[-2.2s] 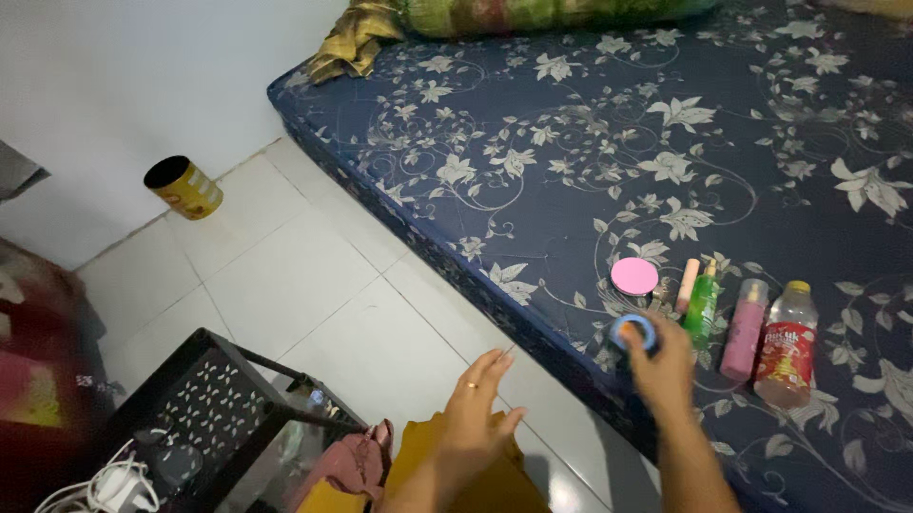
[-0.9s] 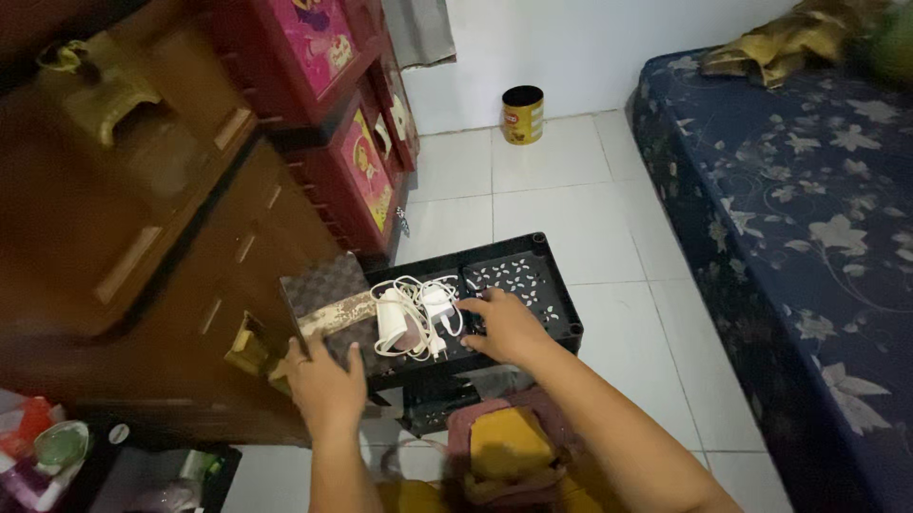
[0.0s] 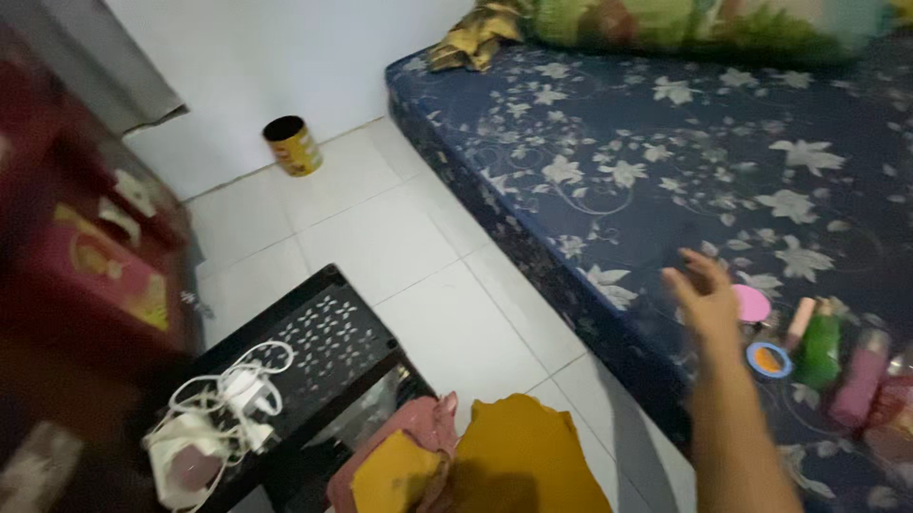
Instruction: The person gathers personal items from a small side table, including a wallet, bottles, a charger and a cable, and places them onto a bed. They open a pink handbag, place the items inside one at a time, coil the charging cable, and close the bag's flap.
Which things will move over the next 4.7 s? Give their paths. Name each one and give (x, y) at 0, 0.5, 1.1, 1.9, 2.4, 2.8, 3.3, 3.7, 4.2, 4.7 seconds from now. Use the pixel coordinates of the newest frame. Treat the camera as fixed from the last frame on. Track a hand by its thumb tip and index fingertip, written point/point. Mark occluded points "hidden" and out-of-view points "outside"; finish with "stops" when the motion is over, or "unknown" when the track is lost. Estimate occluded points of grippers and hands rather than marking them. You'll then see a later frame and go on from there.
brown checkered wallet with gold stripe: (179, 411) (282, 335) (604, 305) outside hidden hidden hidden hidden (883, 284) (883, 284)
black eyeglasses: (567, 301) (784, 280) (792, 281) stops
small white charger with cable: (250, 389) (250, 389) (250, 389) (250, 389) (250, 389) (250, 389) (262, 378) (282, 337) (575, 277) (735, 257)
white power adapter with tangled cord: (188, 456) (188, 456) (188, 456) (188, 456) (188, 456) (204, 430) (200, 419) (214, 411) (209, 401) (200, 408)
right hand: (661, 263)/(679, 239) (751, 300)/(777, 260) (587, 367)/(583, 324) (887, 275)/(864, 262) (672, 262)/(664, 244) (374, 357)/(346, 340) (297, 399)/(266, 383) (294, 346)/(289, 332) (569, 292)/(573, 274) (709, 253)/(718, 239)

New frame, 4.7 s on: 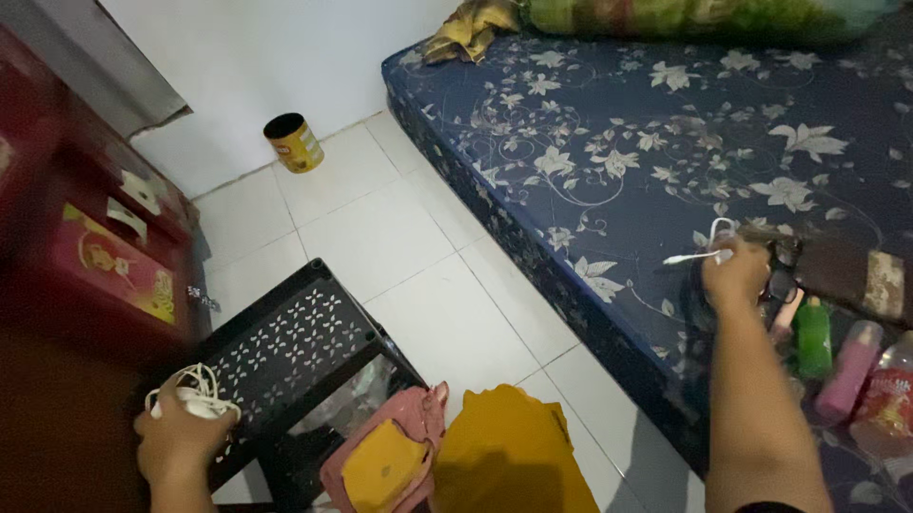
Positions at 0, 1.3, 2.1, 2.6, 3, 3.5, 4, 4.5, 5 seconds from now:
white power adapter with tangled cord: (195, 399) (610, 305) (675, 276) stops
pink handbag with yellow lining: (385, 456) (385, 456) (391, 436) (395, 456) (387, 455) (420, 425) (503, 425) outside outside
left hand: (241, 411)/(163, 375) (546, 434)/(535, 357) (415, 453)/(418, 425) (406, 505)/(368, 461) (361, 468)/(343, 439) (402, 475)/(394, 449) (471, 415)/(462, 396) (648, 423)/(642, 415) (824, 457)/(813, 444)
right hand: (700, 243)/(709, 229) (603, 306)/(613, 282) (678, 264)/(719, 284) (521, 391)/(518, 383) (415, 456)/(402, 419) (468, 430)/(464, 422) (758, 506)/(783, 445) (780, 493)/(769, 436) (846, 490)/(840, 440)

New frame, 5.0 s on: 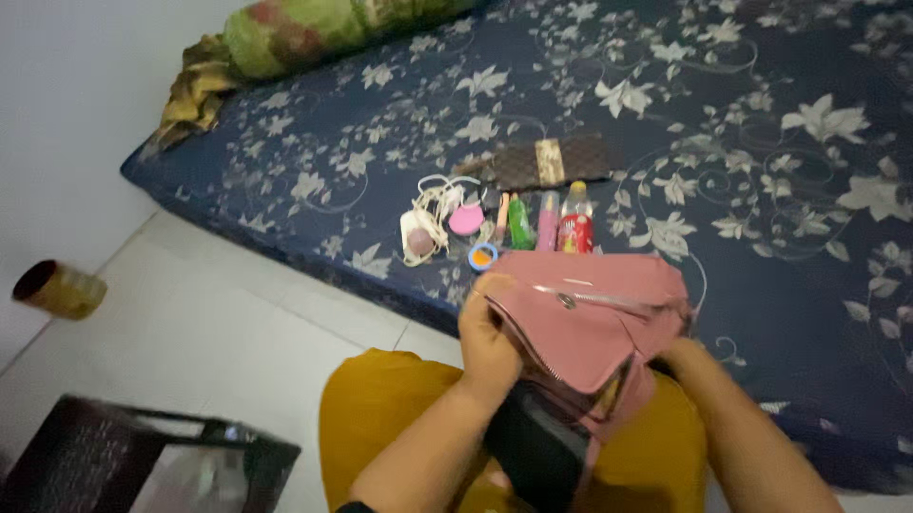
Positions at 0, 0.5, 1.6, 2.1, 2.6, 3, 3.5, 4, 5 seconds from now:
pink handbag with yellow lining: (582, 325) (625, 338) (705, 259) (710, 233) (722, 207) (709, 231) (708, 237) (703, 237) (689, 236)
drink bottle with red label and yellow cap: (576, 225) (576, 225) (576, 225) (576, 225) (576, 225) (576, 225) (576, 225) (576, 225) (675, 223)
left hand: (523, 300)/(520, 295) (574, 373)/(583, 356) (667, 315)/(668, 312) (680, 237)/(694, 242) (683, 280)/(667, 216) (662, 331)/(669, 268) (655, 331)/(662, 262) (664, 328)/(666, 291) (659, 329)/(665, 288)
right hand: (599, 309)/(586, 278) (751, 327)/(724, 308) (683, 360)/(698, 287) (787, 289)/(802, 255) (753, 279)/(832, 243) (719, 325)/(728, 288) (760, 314)/(756, 289) (670, 300)/(668, 288) (674, 228)/(762, 165)

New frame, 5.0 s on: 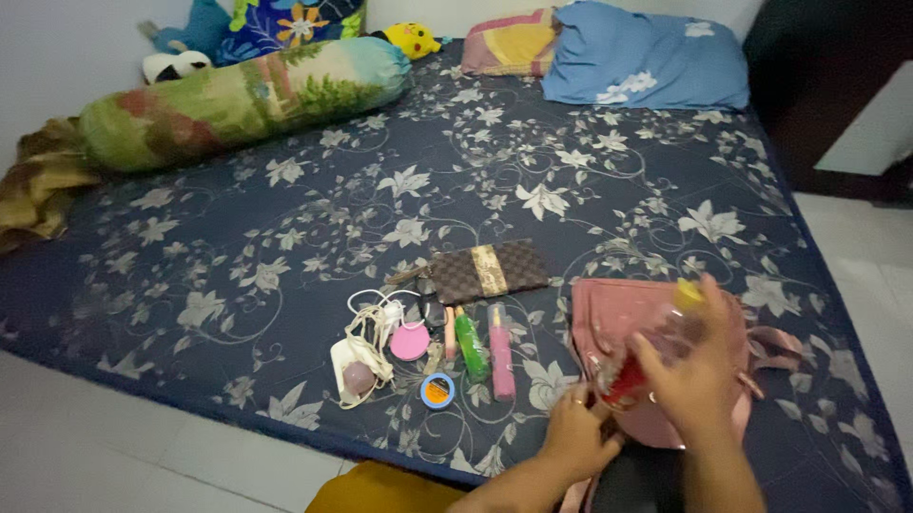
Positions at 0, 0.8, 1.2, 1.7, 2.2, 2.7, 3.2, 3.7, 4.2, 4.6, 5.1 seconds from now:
drink bottle with red label and yellow cap: (649, 352) (785, 492) (770, 467) hidden hidden hidden hidden hidden hidden hidden hidden
left hand: (625, 436)/(622, 391) (627, 424)/(636, 400) (655, 337)/(652, 341) (672, 358)/(673, 350) (621, 382)/(630, 338) (608, 353)/(615, 297) (602, 379)/(601, 323) (623, 350)/(629, 336) (621, 396)/(632, 381) (630, 409)/(634, 397) (637, 414)/(641, 386)
right hand: (633, 342)/(703, 282) outside/(852, 491) outside/(854, 505) (673, 401)/(682, 379) (682, 394)/(697, 369) (705, 377)/(734, 361) (688, 407)/(700, 366) (732, 350)/(729, 330) (692, 409)/(688, 389) (575, 368)/(573, 345) (491, 343)/(508, 304)

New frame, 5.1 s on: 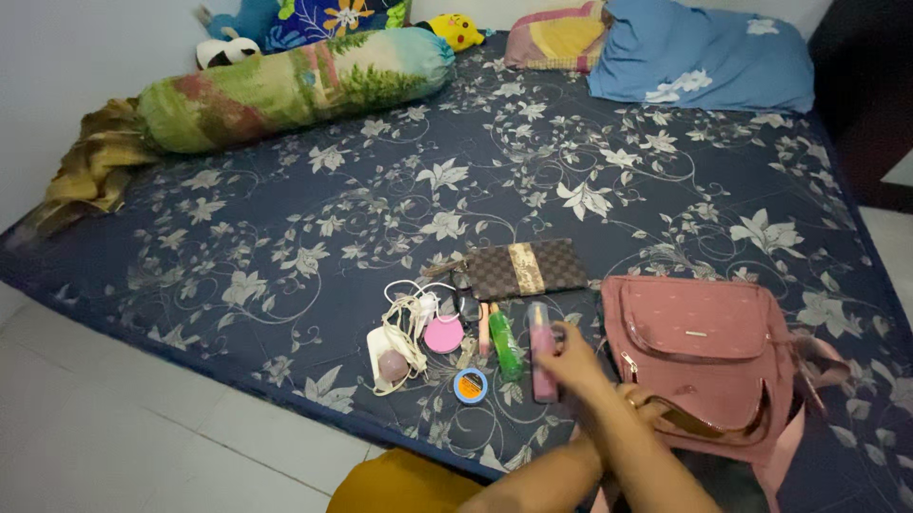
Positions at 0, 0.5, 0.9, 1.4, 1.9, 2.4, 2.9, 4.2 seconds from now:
pink handbag with yellow lining: (695, 353) (687, 354) (680, 350) (675, 349) (690, 345) (690, 346) (688, 346) (694, 355)
pink spray bottle: (542, 352) (615, 369) (737, 435) (765, 486) (753, 410) hidden hidden hidden
green spray bottle: (505, 342) (505, 342) (505, 342) (505, 342) (505, 342) (505, 342) (505, 342) (530, 376)
left hand: (672, 427)/(677, 398) (651, 416)/(658, 399) (639, 418)/(654, 399) (639, 404)/(647, 387) (679, 354)/(708, 324) (660, 362)/(691, 334) (644, 408)/(675, 376) (667, 447)/(671, 417)
right hand: (524, 342)/(542, 304) (620, 359)/(620, 333) (728, 435)/(790, 406) (800, 497)/(849, 480) (760, 432)/(794, 424) (678, 387)/(676, 364) (702, 394)/(700, 377) (530, 382)/(523, 376)

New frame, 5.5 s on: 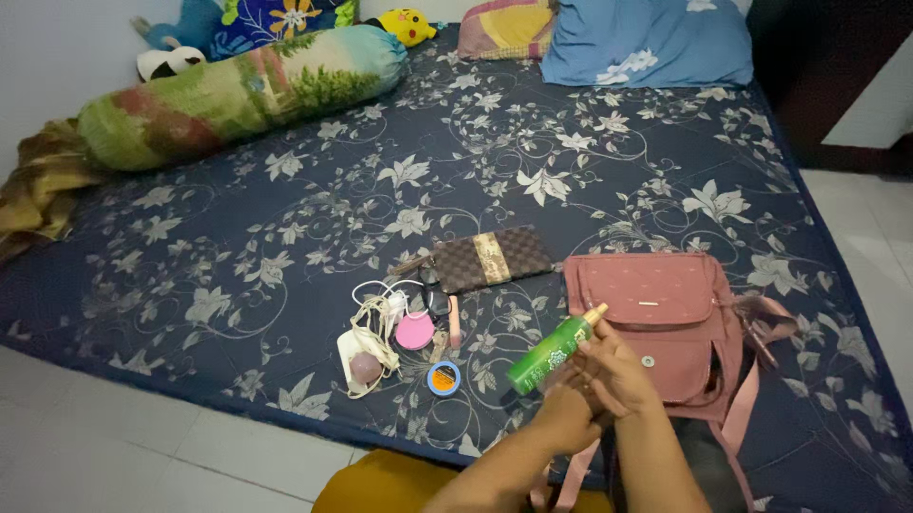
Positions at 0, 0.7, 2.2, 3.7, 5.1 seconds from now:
green spray bottle: (552, 353) (696, 400) hidden hidden hidden
slim peach cosmetic tube: (454, 321) (454, 321) (454, 321) (492, 337) (668, 389)
left hand: (611, 421)/(619, 398) (603, 414)/(606, 401) (620, 345)/(631, 320) (630, 423)/(641, 388) (601, 376)/(603, 343)
right hand: (577, 333)/(568, 303) (695, 416)/(742, 375) (633, 357)/(633, 343) (505, 351)/(474, 321) (706, 398)/(695, 386)

